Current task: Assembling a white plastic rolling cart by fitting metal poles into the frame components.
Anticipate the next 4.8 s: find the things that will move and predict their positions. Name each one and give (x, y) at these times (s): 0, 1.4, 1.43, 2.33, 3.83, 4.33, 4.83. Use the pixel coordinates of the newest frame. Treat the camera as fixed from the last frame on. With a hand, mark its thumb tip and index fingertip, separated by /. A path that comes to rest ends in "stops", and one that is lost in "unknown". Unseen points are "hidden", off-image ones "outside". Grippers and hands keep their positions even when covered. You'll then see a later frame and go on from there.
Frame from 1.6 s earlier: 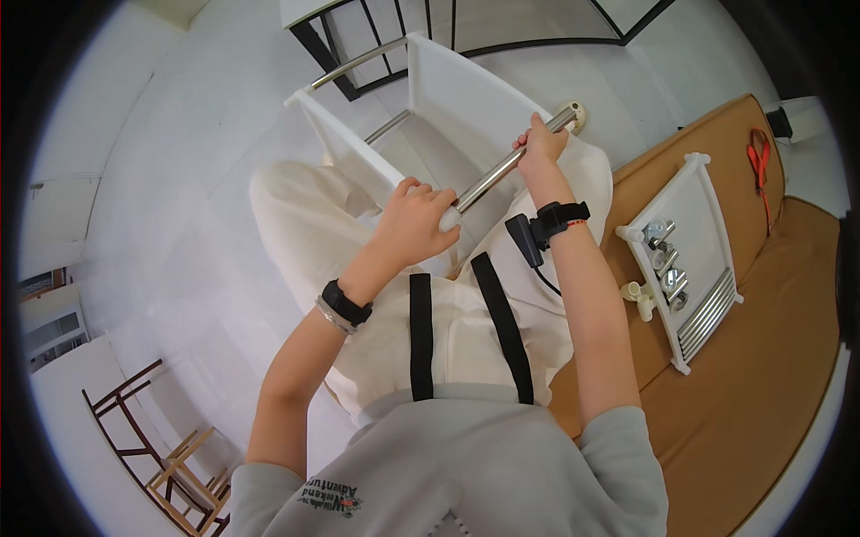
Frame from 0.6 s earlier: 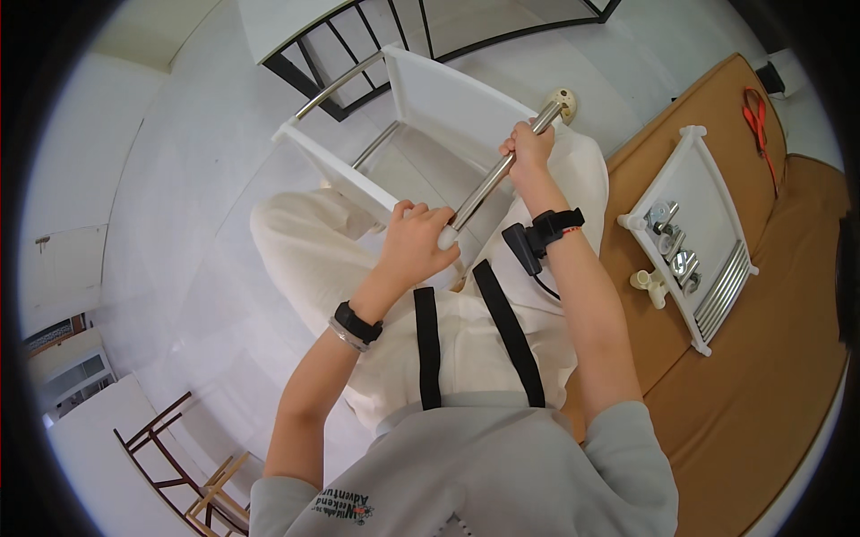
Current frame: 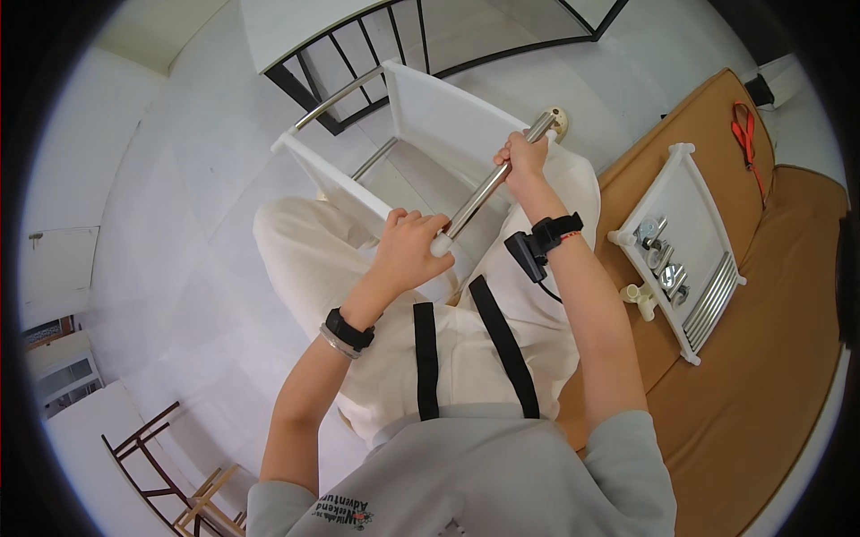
white plastic cart frame: (400, 158) (404, 167) (405, 166) (404, 166) (403, 168) (407, 181) (418, 193)
metal pole: (499, 175) (506, 187) (506, 186) (497, 186) (512, 189) stops
left hand: (445, 252)/(445, 228) (438, 276)/(420, 276) (437, 277)/(419, 277) (431, 275)/(420, 277) (444, 255)/(446, 250) (453, 247)/(452, 248) (447, 247)/(449, 249)
right hand: (509, 138)/(524, 130) (517, 147)/(526, 146) (518, 148)/(527, 147) (504, 153)/(508, 154) (497, 185)/(513, 180) (500, 179)/(508, 178) (493, 189)/(507, 189)

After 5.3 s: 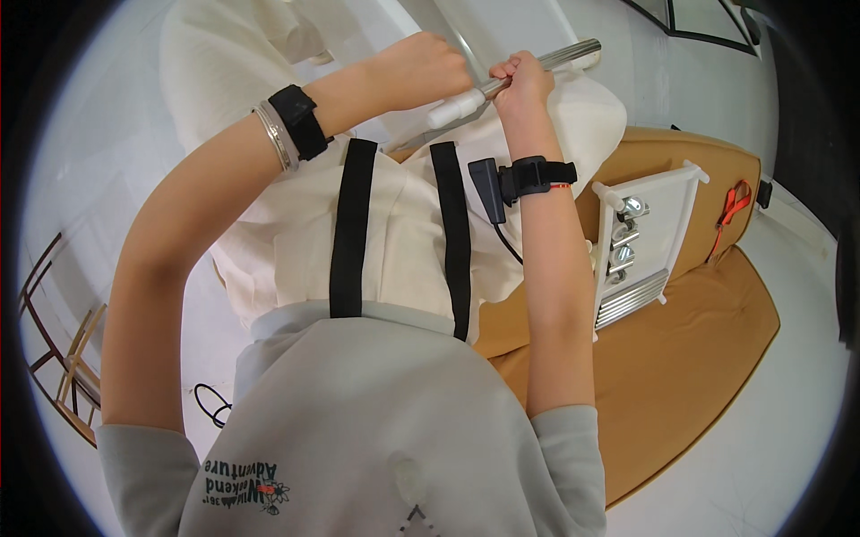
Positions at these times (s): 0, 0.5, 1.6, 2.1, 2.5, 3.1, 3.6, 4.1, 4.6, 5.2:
white plastic cart frame: (441, 24) (450, 15) (395, 21) (392, 20) (396, 24) (400, 29) (393, 27) stops
metal pole: (540, 66) (541, 35) (499, 76) (499, 76) (505, 85) (496, 90) (487, 87) (496, 93) (493, 84) (501, 88)
left hand: (431, 83)/(432, 84) (418, 55)/(417, 58) (333, 116)/(361, 76) (381, 117)/(376, 88) (391, 121)/(387, 98) (375, 121)/(366, 103) (375, 123)/(368, 104) (380, 124)/(381, 95) (385, 122)/(380, 94) (383, 123)/(387, 94)
right hand: (513, 57)/(526, 56) (519, 18)/(520, 28) (414, 99)/(428, 96) (412, 106)/(432, 90) (426, 110)/(449, 105) (426, 105)/(432, 104) (412, 94)/(419, 89) (409, 116)/(419, 109) (414, 101)/(415, 93) (414, 106)/(425, 103)

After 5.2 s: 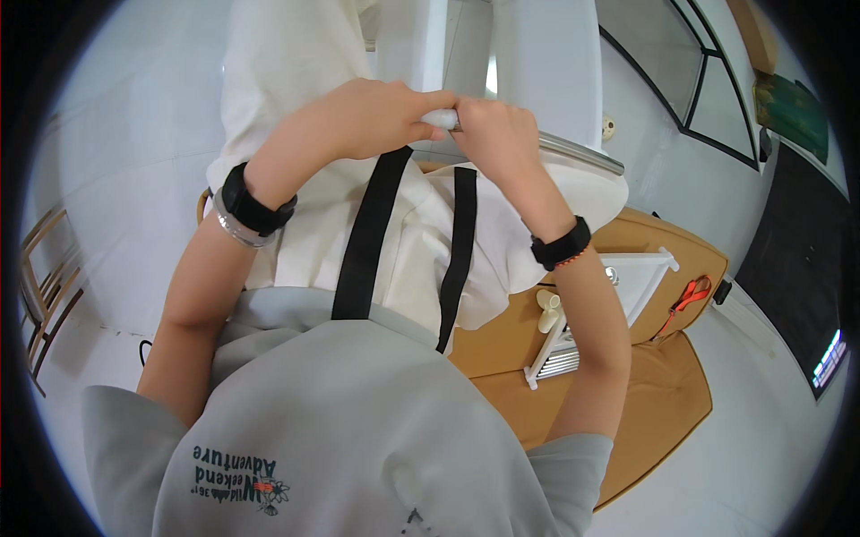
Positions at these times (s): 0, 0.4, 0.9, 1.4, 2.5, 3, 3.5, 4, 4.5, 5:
white plastic cart frame: (484, 54) (490, 52) (491, 50) (504, 47) (518, 32) (523, 27) (518, 21) (529, 37) (543, 59) (543, 59)
metal pole: (542, 140) (551, 137) (548, 137) (552, 138) (543, 147) (556, 150) (550, 152) (569, 109) (608, 338) (583, 338)
left hand: (438, 131)/(449, 106) (453, 141)/(463, 112) (446, 136)/(455, 106) (448, 141)/(454, 114) (435, 146)/(435, 123) (432, 141)/(429, 118) (430, 142)/(429, 118) (420, 134)/(426, 108) (415, 130)/(422, 105) (412, 126)/(421, 97)
right hand: (459, 126)/(469, 127) (472, 125)/(478, 120) (470, 120)/(474, 120) (470, 125)/(467, 110) (448, 163)/(461, 166) (470, 128)/(477, 126) (466, 147)/(471, 135) (509, 136)/(509, 120) (601, 391)/(599, 392) (556, 348)/(556, 356)

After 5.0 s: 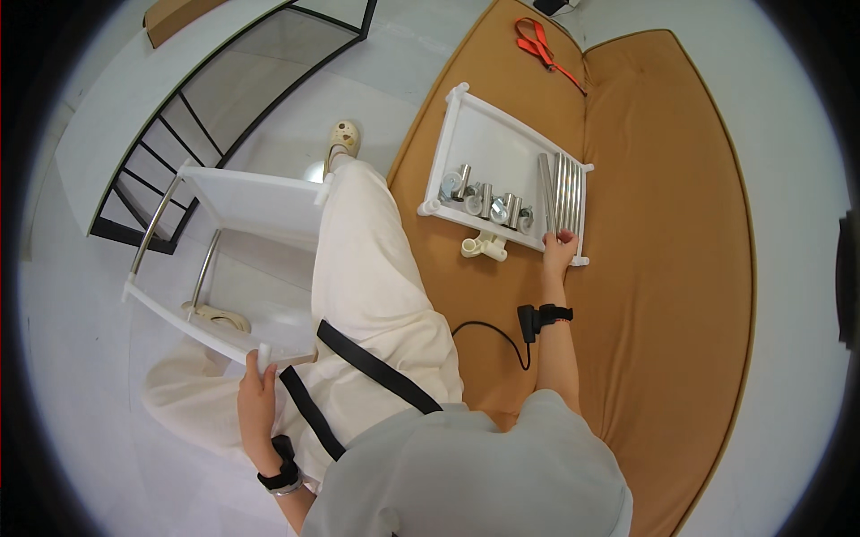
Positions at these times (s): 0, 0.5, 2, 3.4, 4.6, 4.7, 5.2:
white plastic cart frame: (231, 258) (225, 260) (218, 265) (192, 262) (203, 220) stops
left hand: (271, 367)/(257, 352) (271, 370)/(258, 356) (146, 296)/(132, 292) (163, 298)/(152, 306) (248, 323)/(225, 295) (248, 319)/(225, 291) (249, 303)/(230, 291)
right hand: (550, 230)/(561, 230) (549, 220)/(541, 224) (305, 326)/(295, 306) (311, 330)/(306, 320) (271, 250)/(269, 248) (267, 244)/(265, 242) (256, 276)/(253, 274)

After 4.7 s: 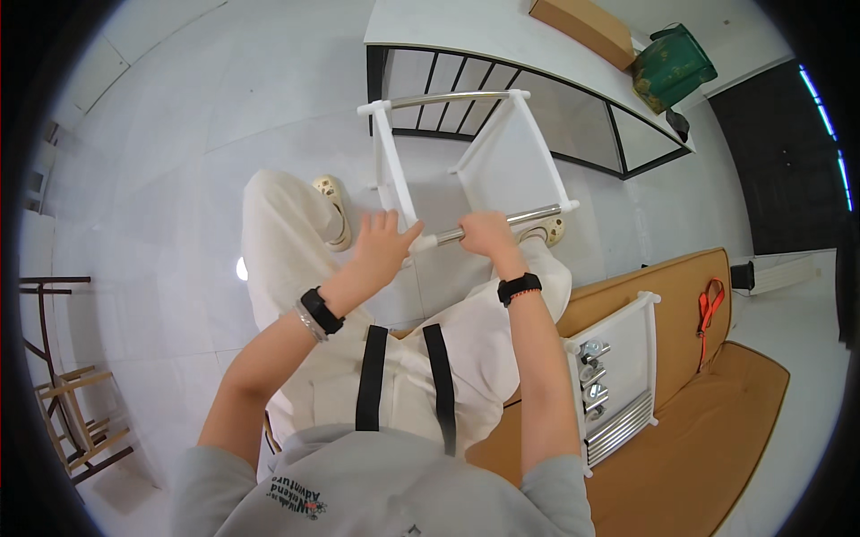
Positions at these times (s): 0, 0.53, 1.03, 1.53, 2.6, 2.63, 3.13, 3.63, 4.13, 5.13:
white plastic cart frame: (460, 169) (453, 168) (453, 170) (446, 188) (454, 204) (454, 204) (459, 201) (447, 207) (449, 214) (449, 215)
left hand: (402, 260)/(415, 226) (414, 253)/(413, 229) (422, 259)/(413, 245) (425, 287)/(423, 268) (423, 298)/(429, 264) (421, 298)/(429, 266) (432, 291)/(430, 272) (419, 286)/(425, 267) (424, 286)/(429, 266) (416, 294)/(427, 271)
right hand: (466, 239)/(465, 235) (436, 244)/(435, 241) (428, 247)/(435, 244) (451, 270)/(453, 269) (456, 278)/(457, 276) (455, 278)/(456, 276) (456, 271)/(456, 271) (450, 254)/(452, 260) (442, 271)/(441, 266) (445, 265)/(448, 270)

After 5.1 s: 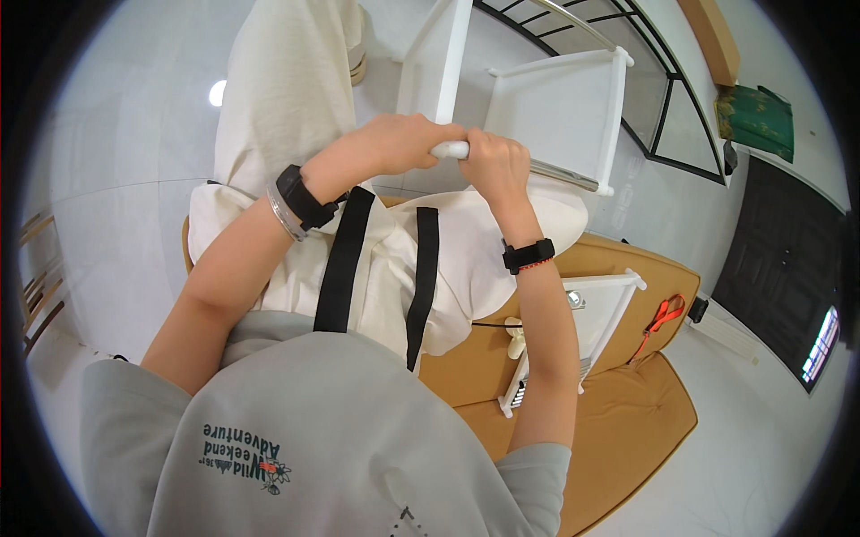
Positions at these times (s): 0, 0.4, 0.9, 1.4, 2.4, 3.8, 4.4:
left hand: (430, 164)/(453, 143) (448, 172)/(461, 153) (429, 177)/(459, 144) (476, 156)/(493, 129) (479, 190)/(507, 145) (494, 182)/(486, 177) (495, 181)/(479, 173)
right hand: (473, 144)/(476, 152) (487, 154)/(491, 158) (495, 180)/(509, 145) (530, 181)/(538, 171) (507, 176)/(510, 170) (579, 138)/(587, 140) (578, 137)/(585, 138)

